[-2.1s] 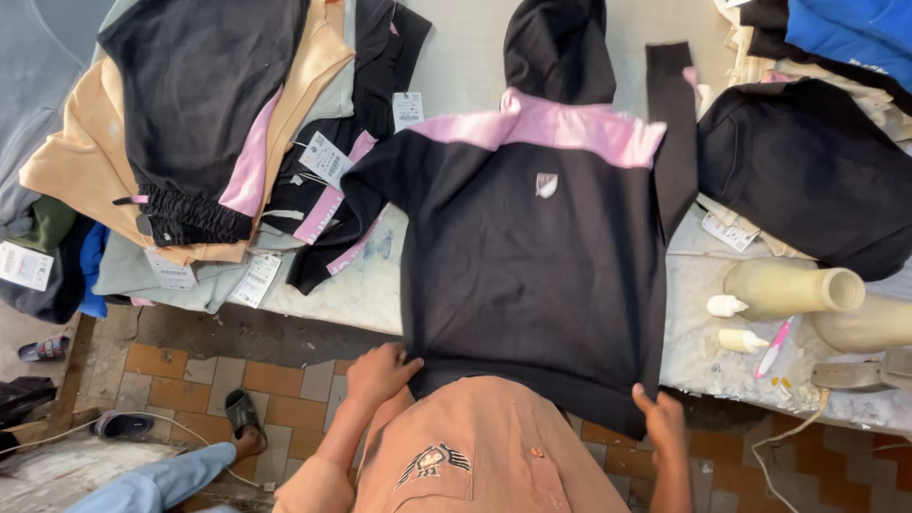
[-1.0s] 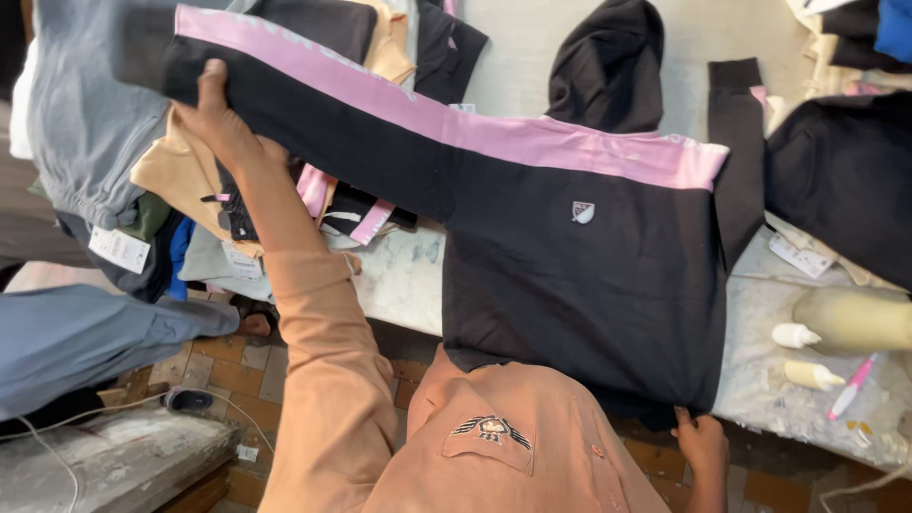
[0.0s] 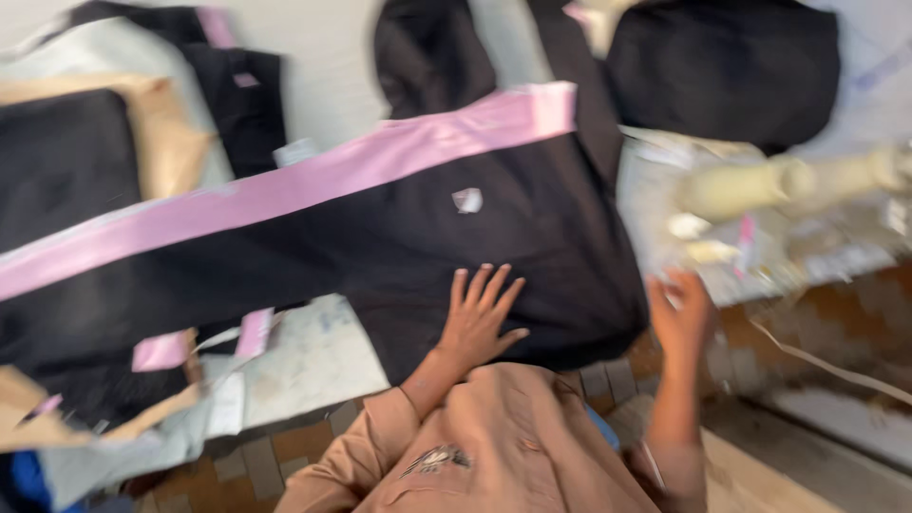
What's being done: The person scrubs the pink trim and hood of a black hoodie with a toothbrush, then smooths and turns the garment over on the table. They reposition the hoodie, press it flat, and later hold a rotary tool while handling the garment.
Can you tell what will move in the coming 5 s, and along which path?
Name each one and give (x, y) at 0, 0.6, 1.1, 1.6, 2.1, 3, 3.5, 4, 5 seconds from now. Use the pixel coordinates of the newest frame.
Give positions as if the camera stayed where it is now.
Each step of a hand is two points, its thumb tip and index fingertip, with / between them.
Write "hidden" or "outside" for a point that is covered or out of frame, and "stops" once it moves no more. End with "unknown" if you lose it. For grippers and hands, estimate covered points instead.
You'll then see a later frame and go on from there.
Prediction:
black hoodie with pink trim: (470, 242) (478, 222) (485, 212) (476, 223) (478, 216) (475, 219) (510, 287) (506, 289) (519, 285)
left hand: (521, 333)/(515, 273) (543, 310)/(528, 262) (566, 285)/(537, 242) (631, 220)/(604, 169) (494, 122)/(489, 114) (329, 191)/(310, 194) (437, 275)/(435, 242) (526, 293)/(528, 254) (524, 286)/(517, 252)
right hand: (650, 280)/(672, 276) (551, 10)/outside outside outside (579, 198)/(582, 194) (588, 106)/(596, 97) (594, 248)/(593, 234) (532, 280)/(533, 273) (675, 294)/(674, 296)

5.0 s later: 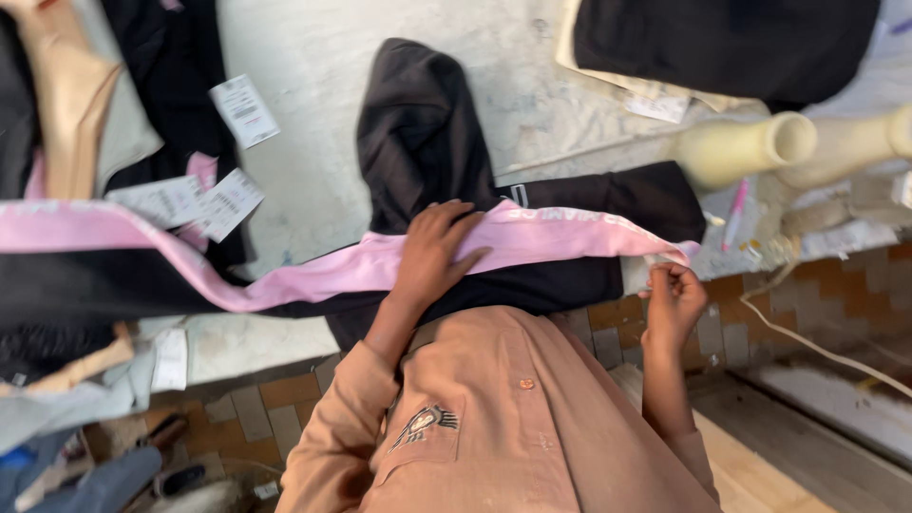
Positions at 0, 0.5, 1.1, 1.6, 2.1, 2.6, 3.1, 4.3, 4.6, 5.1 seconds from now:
black hoodie with pink trim: (477, 249) (481, 251) (487, 252) (491, 246) (483, 248) (459, 255) (459, 251) (476, 246) (475, 241) (466, 247)
pink and white toothbrush: (735, 211) (735, 211) (726, 231) (576, 241) (647, 192) (677, 309) hidden (578, 97) (596, 112) (506, 251)
small white squeeze bottle: hidden hidden hidden (577, 223) (649, 174) (635, 279) (501, 259) (536, 112) (527, 118) (527, 118)
left hand: (483, 251)/(477, 213) (471, 240)/(466, 216) (471, 242)/(467, 217) (484, 241)/(483, 214) (482, 242)/(481, 207) (442, 234)/(446, 210) (478, 263)/(488, 214) stops
right hand: (653, 265)/(653, 267) (733, 258)/(739, 253) (712, 257)/(724, 258) (575, 248)/(570, 241) (631, 213)/(651, 196) (623, 285)/(638, 268) (499, 262)/(507, 244) (534, 125)/(551, 106) (566, 132)/(574, 109) (508, 254)/(495, 235)

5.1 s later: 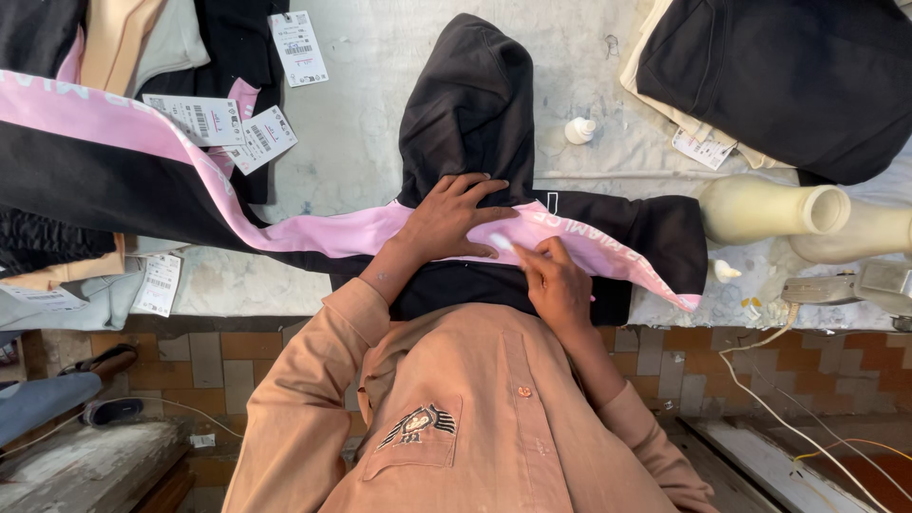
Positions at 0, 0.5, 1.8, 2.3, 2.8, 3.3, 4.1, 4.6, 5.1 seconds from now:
black hoodie with pink trim: (484, 242) (487, 240) (490, 239) (472, 227) (487, 241) (483, 239) (483, 238) (481, 237) (493, 241)
pink and white toothbrush: (524, 255) (532, 246) (554, 247) (534, 270) (521, 262) (525, 250) (527, 255) (523, 251) (680, 170)
left hand: (491, 257)/(513, 214) (493, 259)/(515, 212) (493, 255)/(511, 192) (513, 243)/(517, 219) (487, 231)/(485, 215) (479, 265)/(494, 201) (474, 274)/(495, 198) (473, 273)/(494, 200) (497, 289)/(510, 225)
right hand: (525, 259)/(518, 238) (535, 255)/(522, 238) (544, 246)/(536, 230) (534, 262)/(525, 250) (534, 263)/(524, 248) (549, 249)/(540, 233) (551, 256)/(541, 237) (545, 254)/(538, 234) (661, 186)/(672, 160)

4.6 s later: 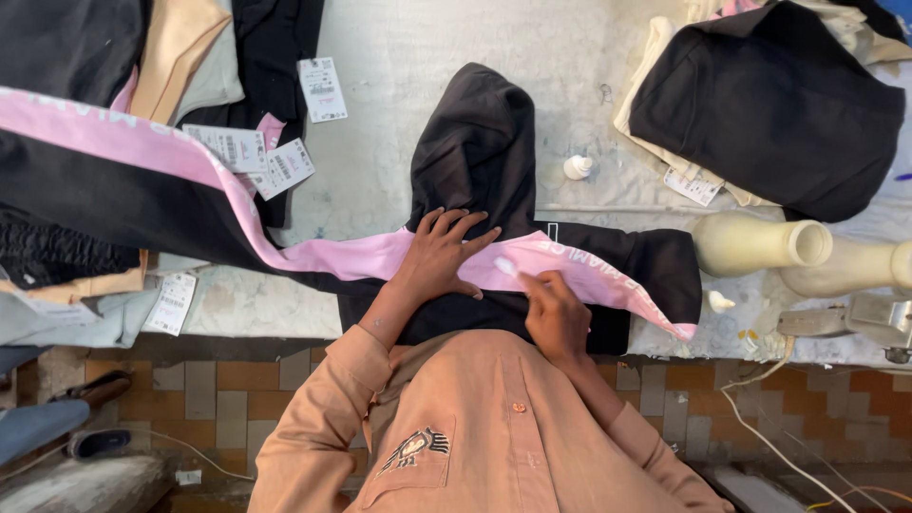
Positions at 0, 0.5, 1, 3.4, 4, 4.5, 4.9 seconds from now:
black hoodie with pink trim: (484, 266) (496, 270) (472, 269) outside (485, 126) (484, 136) (472, 152)
pink and white toothbrush: (524, 278) (668, 204) (659, 210) stops
small white squeeze bottle: (577, 167) (577, 167) (578, 167) hidden (744, 328) stops
left hand: (476, 301)/(497, 231) (499, 317)/(512, 255) (392, 262)/(374, 265) (262, 38)/(215, 34) (493, 147)/(484, 53) (446, 380)/(422, 368) (451, 372)/(439, 375)
right hand: (546, 283)/(539, 264) (655, 221)/(664, 197) (561, 187)/(592, 161) outside (506, 234)/(545, 196) (546, 292)/(543, 265) (507, 305)/(510, 306)

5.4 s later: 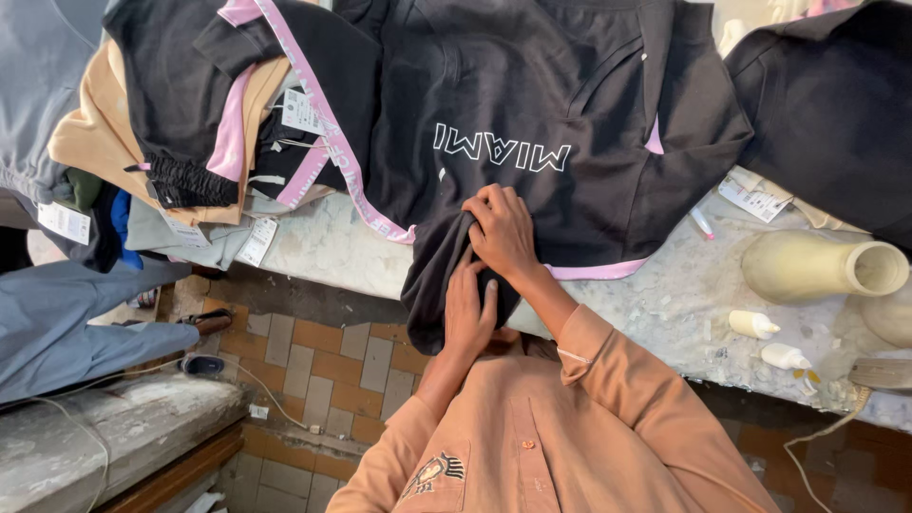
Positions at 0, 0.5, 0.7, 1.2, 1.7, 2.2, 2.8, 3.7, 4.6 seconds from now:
black hoodie with pink trim: (520, 135) (554, 59) (608, 106) (590, 100) (593, 96) (575, 73) (573, 152) (584, 164) (588, 168)
cream vase-shaped plastic cone: (822, 266) (822, 266) (822, 266) (818, 265) (602, 264) (561, 262) hidden hidden hidden
left hand: (488, 280)/(476, 259) (501, 88)/(529, 54) (505, 151)/(541, 110) (519, 109)/(550, 85) (553, 81)/(568, 83) (563, 85)/(586, 82) (567, 297)/(551, 242) (524, 249)/(505, 251) (615, 270)/(570, 193)
right hand: (476, 222)/(466, 207) (607, 118)/(606, 85) (646, 224)/(670, 204) (809, 247)/(897, 264) (596, 268)/(651, 247) (573, 189)/(637, 139) (640, 244)/(617, 221) (613, 291)/(605, 281) (647, 275)/(634, 262)

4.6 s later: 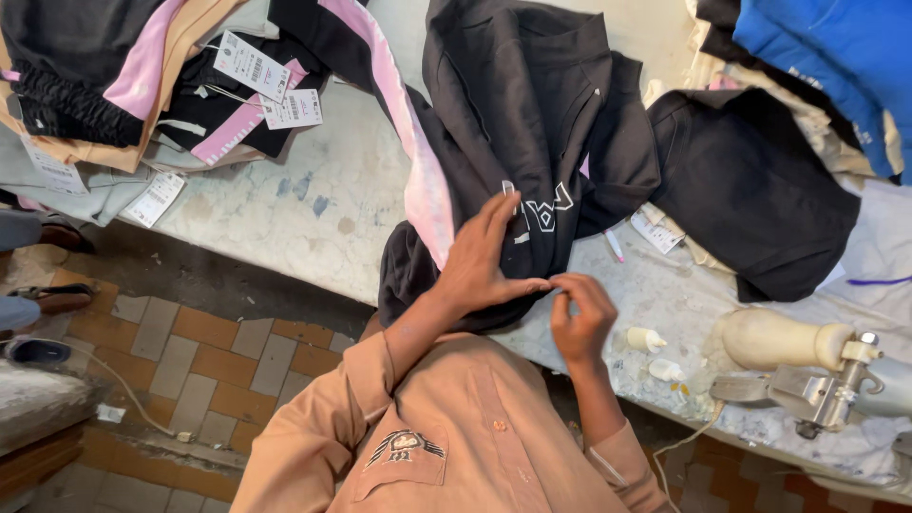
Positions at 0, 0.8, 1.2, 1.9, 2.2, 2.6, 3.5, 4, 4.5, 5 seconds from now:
black hoodie with pink trim: (527, 178) (518, 166) (510, 157) (508, 151) (508, 150) (508, 152) (511, 148) (509, 145) (502, 139) (507, 155)
left hand: (542, 275)/(511, 197) (517, 290)/(508, 227) (516, 293)/(509, 226) (516, 293)/(509, 224) (515, 294)/(508, 225) (514, 295)/(513, 225) (511, 295)/(514, 223) (513, 293)/(508, 225) (512, 296)/(509, 227) (505, 294)/(508, 224)
right hand: (565, 285)/(556, 272) (512, 243)/(519, 243) (518, 233)/(524, 227) (522, 238)/(521, 239) (515, 245)/(518, 231) (520, 238)/(521, 227) (541, 239)/(538, 228) (517, 238)/(521, 232) (517, 234)/(522, 227) (615, 280)/(620, 274)

